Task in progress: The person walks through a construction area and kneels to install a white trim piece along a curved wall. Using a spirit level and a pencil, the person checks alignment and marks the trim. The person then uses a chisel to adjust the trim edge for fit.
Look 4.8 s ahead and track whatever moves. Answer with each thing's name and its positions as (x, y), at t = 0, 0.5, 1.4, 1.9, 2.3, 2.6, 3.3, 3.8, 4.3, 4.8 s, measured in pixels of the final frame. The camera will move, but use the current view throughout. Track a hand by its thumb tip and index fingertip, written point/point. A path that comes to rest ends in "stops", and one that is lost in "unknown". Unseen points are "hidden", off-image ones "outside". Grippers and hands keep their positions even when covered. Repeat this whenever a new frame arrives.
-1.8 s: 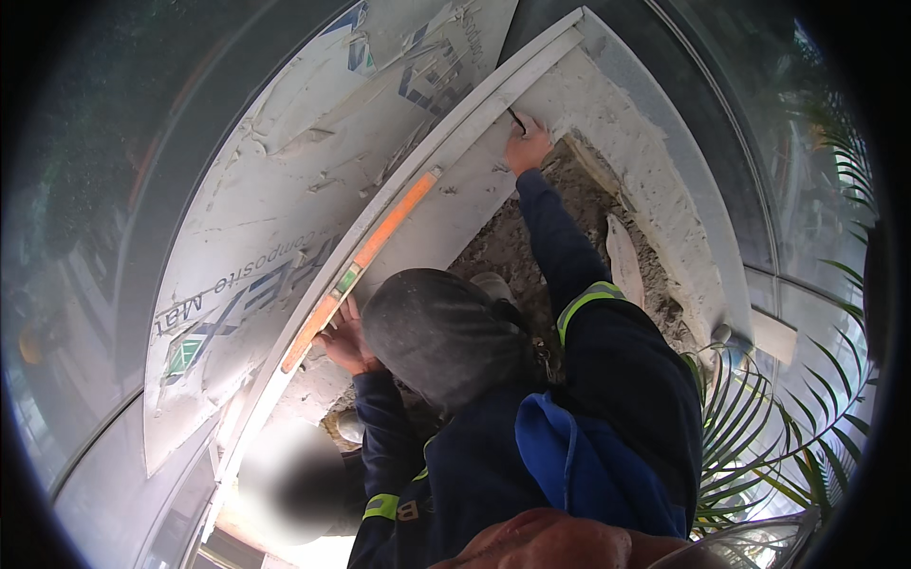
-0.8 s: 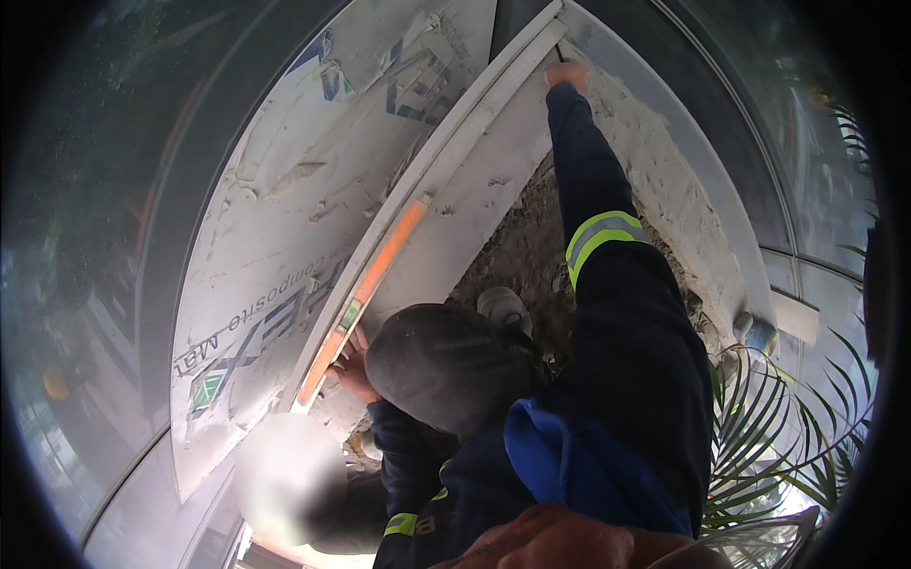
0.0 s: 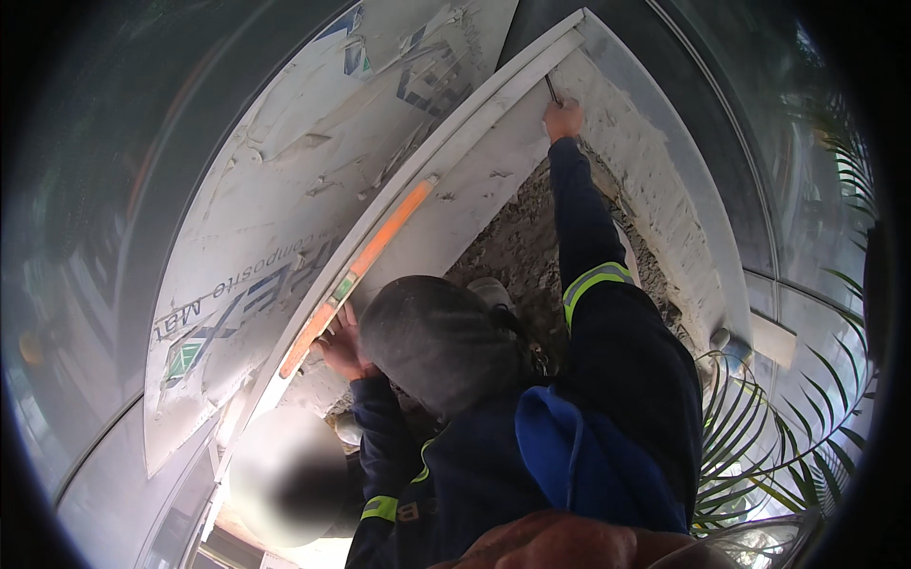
black pencil: (552, 90) (512, 130) (482, 168) (453, 195) (439, 211) (431, 207) (442, 196) (397, 249) (376, 271) (400, 256)
right hand: (550, 99)/(554, 99) (511, 141)/(514, 127) (487, 183)/(486, 166) (462, 213)/(460, 197) (452, 228)/(446, 214) (435, 216)/(431, 205) (436, 200)/(434, 189) (394, 256)/(388, 244) (380, 282)/(367, 269) (414, 265)/(405, 249)

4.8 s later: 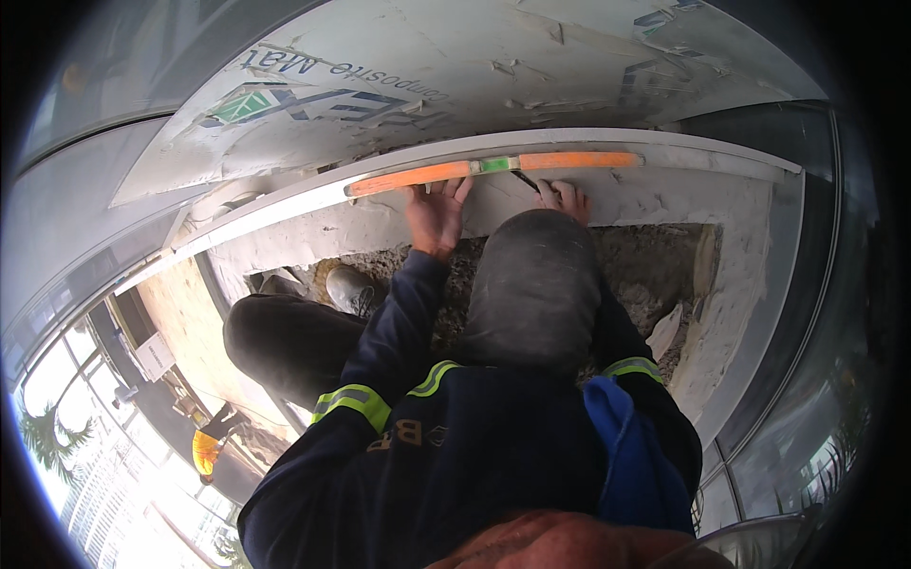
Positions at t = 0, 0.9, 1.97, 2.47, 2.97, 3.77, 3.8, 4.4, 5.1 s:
black pencil: (527, 181) (520, 176) (672, 187) (555, 186) (555, 188) (560, 193) (558, 191) (286, 266) (214, 257)
left hand: (398, 179)/(425, 157) (395, 178)/(418, 157) (395, 179)/(417, 158) (396, 179)/(419, 158) (395, 177)/(418, 157) (554, 192)/(538, 207) (554, 185)/(538, 203) (292, 265)/(291, 265) (219, 261)/(214, 258)
right hand: (536, 199)/(543, 181) (527, 193)/(532, 175) (668, 207)/(675, 205) (603, 187)/(611, 176) (668, 151)/(659, 146) (669, 151)/(663, 151) (669, 150)/(662, 150) (681, 147)/(670, 147) (698, 149)/(680, 150)

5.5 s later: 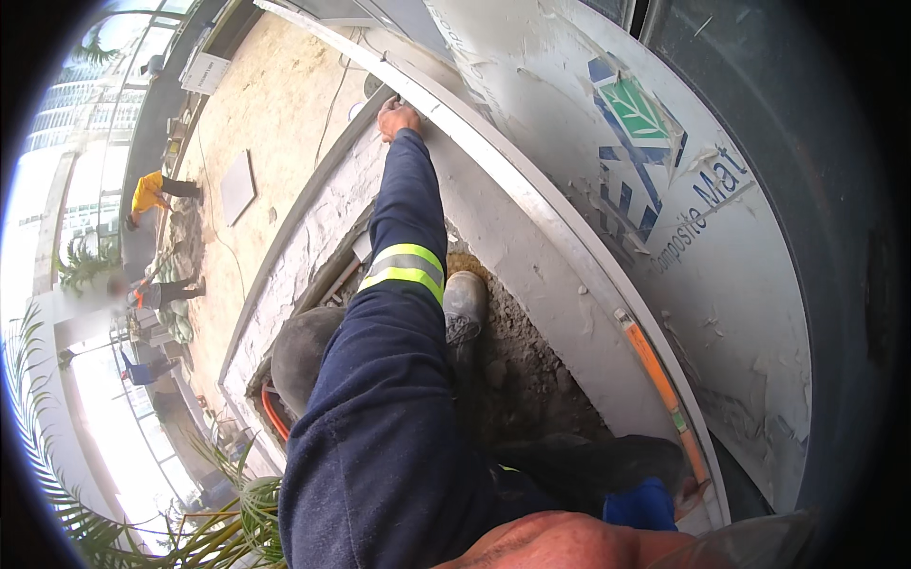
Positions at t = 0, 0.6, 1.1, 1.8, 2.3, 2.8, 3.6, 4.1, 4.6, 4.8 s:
black pencil: (396, 101) (393, 102) (418, 130) (482, 183) (525, 233) (572, 281) (613, 347) (631, 381) (647, 402) (651, 408)
left hand: (396, 103)/(396, 98) (394, 108)/(395, 96) (418, 134)/(424, 123) (482, 193)/(488, 180) (524, 242)/(530, 230) (565, 295)/(574, 281) (612, 360)/(621, 346) (629, 393)/(640, 380) (642, 412)/(656, 405) (639, 418)/(660, 412)

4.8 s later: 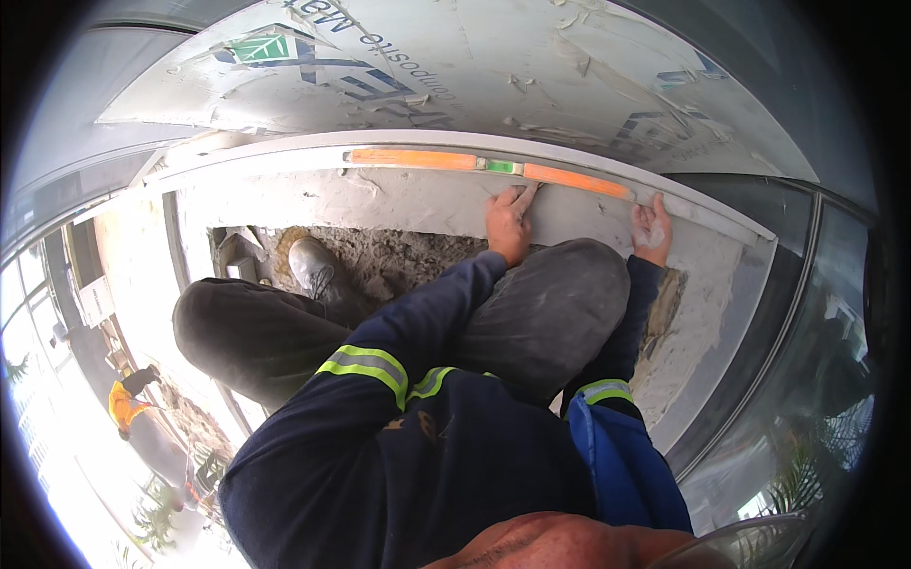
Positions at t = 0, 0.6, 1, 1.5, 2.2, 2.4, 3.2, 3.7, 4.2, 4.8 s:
black pencil: (532, 192) (464, 177) (389, 176) (295, 176) (212, 189) (200, 193) (191, 197) (177, 195) (157, 202) (130, 211)
left hand: (525, 209)/(535, 186) (466, 182)/(462, 177) (393, 181)/(389, 175) (300, 177)/(296, 174) (214, 192)/(212, 189) (202, 195)/(199, 191) (194, 202)/(192, 197) (184, 202)/(179, 199) (176, 197)/(173, 195) (138, 217)/(136, 223)
right hand: (661, 194)/(653, 191) (664, 194)/(656, 193) (666, 194)/(657, 191) (670, 195)/(660, 195) (676, 199)/(664, 196) (677, 203)/(664, 200) (692, 211)/(679, 212) (689, 215)/(677, 214) (692, 218)/(681, 215) (669, 195)/(656, 200)

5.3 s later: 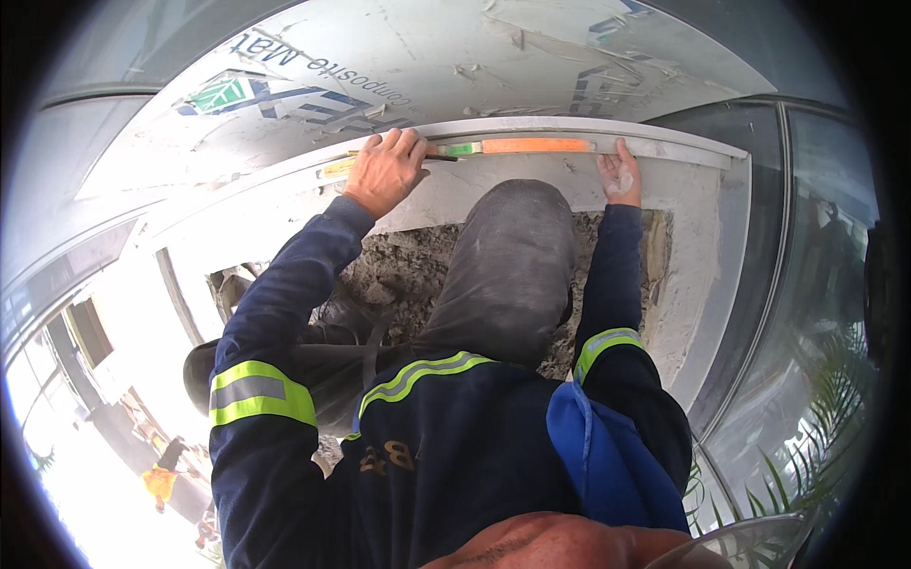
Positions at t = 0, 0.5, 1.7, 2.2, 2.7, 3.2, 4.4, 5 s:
black pencil: (434, 158) (226, 202) (182, 157) (188, 156) (204, 131) (266, 122) (381, 160) (169, 297)
orange spirit level: (458, 149) (266, 185) (243, 90) (261, 94) (265, 82) (445, 108) (474, 146) outside
long aluminum straightedge: (309, 179) (357, 195) (401, 192) (440, 219) (440, 219) (440, 219) (440, 219) (266, 216)
left hand: (426, 171)/(418, 147) (225, 207)/(219, 195) (207, 149)/(185, 142) (214, 150)/(195, 140) (229, 133)/(212, 138) (295, 131)/(274, 125) (372, 158)/(382, 123) (183, 282)/(189, 283)
right hand: (622, 140)/(614, 139) (628, 189)/(621, 182) (627, 205)/(626, 214) (644, 127)/(679, 129) (508, 100)/(575, 66) (503, 120)/(561, 86) (471, 145)/(470, 132) (513, 85)/(533, 45)

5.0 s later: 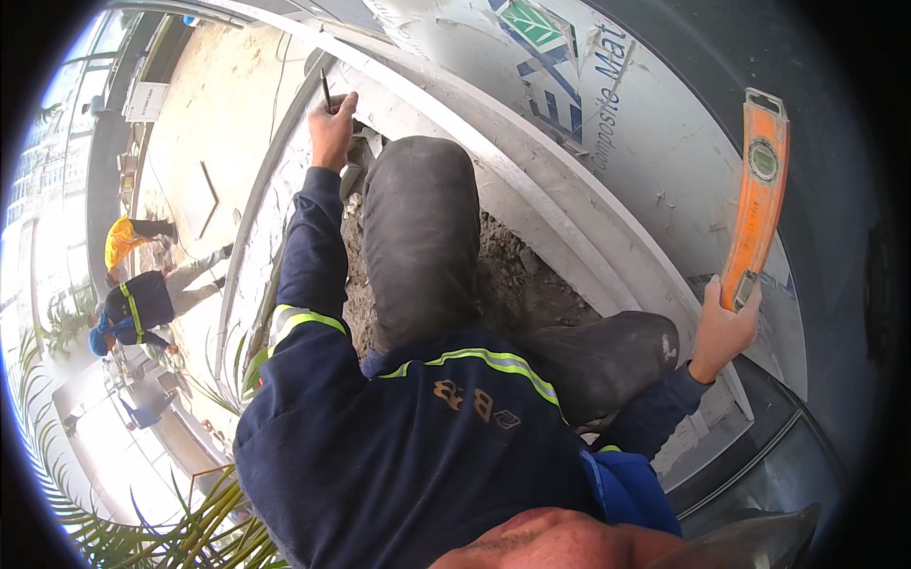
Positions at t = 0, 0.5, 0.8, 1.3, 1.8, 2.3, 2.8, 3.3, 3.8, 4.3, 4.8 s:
black pencil: (326, 91) (387, 84) (392, 71) (380, 66) (375, 78) (379, 79) (340, 83) (241, 50) (139, 84) (59, 151) (39, 229)
orange spirit level: (756, 213) (728, 124) (683, 80) (676, 103) (685, 132) (578, 147) (528, 201) (458, 157) (410, 144) (308, 82) (167, 134)
long aluminum straightedge: (463, 131) (485, 120) (479, 107) (476, 111) (448, 112) (422, 95) (384, 90) (299, 51) (204, 60) (74, 125) (49, 202)
left hand: (354, 95)/(352, 101) (398, 72)/(406, 82) (401, 59)/(412, 70) (387, 57)/(396, 67) (383, 61)/(388, 85) (386, 62)/(400, 79) (352, 63)/(366, 73) (252, 26)/(266, 35) (140, 57)/(161, 60) unknown
right hand: (720, 278)/(749, 274) (714, 217)/(739, 203) (687, 177)/(707, 155) (675, 193)/(697, 172) (675, 216)/(700, 200) (612, 211)/(628, 169) (552, 241)/(560, 201) (515, 213)/(527, 166) (458, 188)/(462, 118) (311, 125)/(317, 55) (154, 159)/(160, 109)

